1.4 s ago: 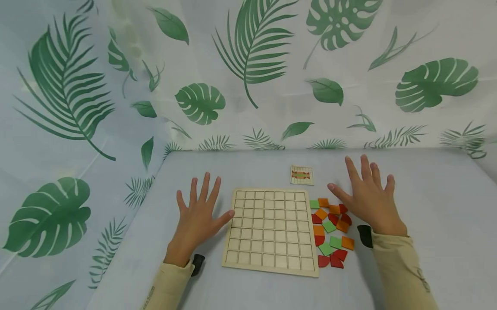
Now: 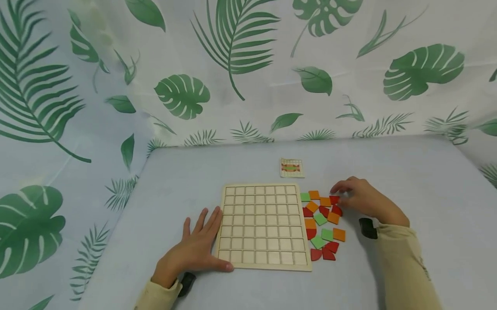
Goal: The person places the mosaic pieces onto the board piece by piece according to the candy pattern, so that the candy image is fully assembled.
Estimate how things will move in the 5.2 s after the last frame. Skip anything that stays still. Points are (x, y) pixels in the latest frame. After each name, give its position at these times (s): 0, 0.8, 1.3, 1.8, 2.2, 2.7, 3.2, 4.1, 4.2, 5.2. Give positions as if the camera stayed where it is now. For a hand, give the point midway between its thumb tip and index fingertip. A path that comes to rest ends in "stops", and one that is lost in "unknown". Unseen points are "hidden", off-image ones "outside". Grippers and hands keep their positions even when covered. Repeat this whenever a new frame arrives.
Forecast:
red quarter-circle mosaic piece: (335, 200) (334, 192) (332, 186) (292, 178) (260, 184) (236, 196) (226, 204) (225, 209) stops
right hand: (343, 200) (340, 195) (340, 185) (299, 177) (269, 183) (245, 194) (236, 201) (237, 204) (238, 204) (245, 206)

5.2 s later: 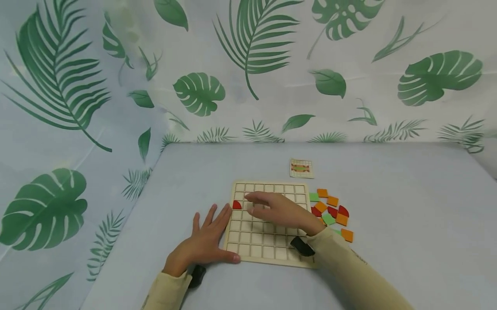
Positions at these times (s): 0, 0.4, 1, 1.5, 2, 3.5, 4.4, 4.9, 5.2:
orange square mosaic piece: (322, 193) (322, 193) hidden hidden (322, 191) (290, 195) (253, 204) (240, 208) (238, 210)
right hand: (255, 203) (278, 196) (303, 184) (319, 185) (328, 194) (301, 193) (265, 202) (251, 206) (249, 208)

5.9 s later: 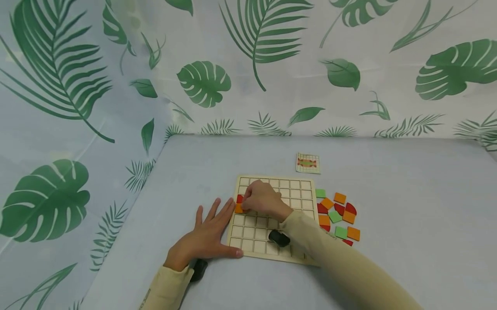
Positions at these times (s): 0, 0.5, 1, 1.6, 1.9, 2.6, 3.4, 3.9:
right hand: (253, 206) (254, 207) (255, 206) (258, 206) (276, 203) (328, 191) (361, 203) (359, 209)

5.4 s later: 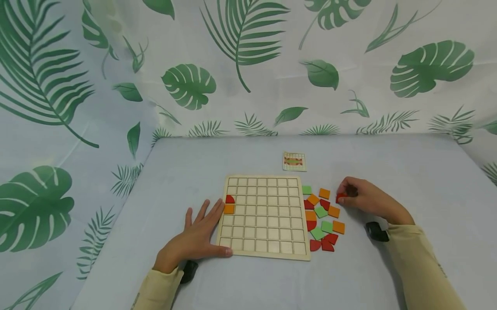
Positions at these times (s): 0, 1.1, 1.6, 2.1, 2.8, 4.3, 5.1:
red quarter-circle mosaic piece: (341, 195) (325, 179) (310, 167) (286, 155) (255, 178) (226, 218) (226, 218)
right hand: (345, 198) (333, 178) (321, 166) (298, 155) (265, 177) (238, 215) (237, 214)

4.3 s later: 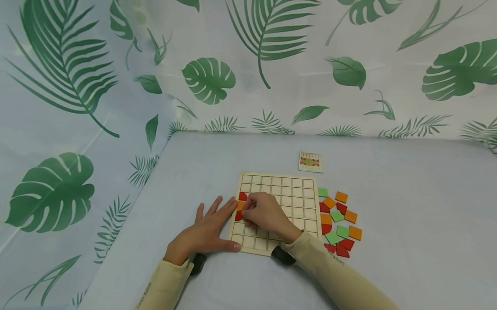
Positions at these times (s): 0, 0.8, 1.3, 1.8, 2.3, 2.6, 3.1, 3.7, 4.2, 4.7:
right hand: (252, 213) (251, 213) (262, 205) (297, 183) (323, 180) (328, 180) (344, 193) (348, 206) (352, 206) (354, 199)

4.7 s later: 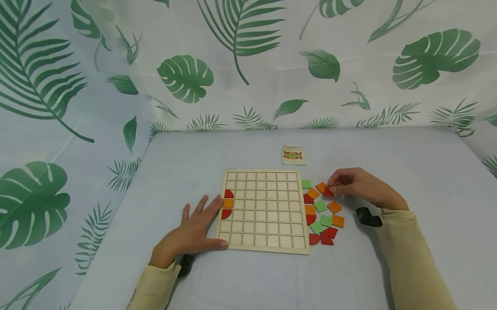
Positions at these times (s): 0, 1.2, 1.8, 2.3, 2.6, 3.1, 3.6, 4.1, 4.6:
red quarter-circle mosaic piece: (328, 191) (293, 184) (271, 191) (255, 191) (247, 192) (242, 192) stops
right hand: (335, 189) (303, 182) (281, 188) (265, 188) (258, 189) (251, 189) stops

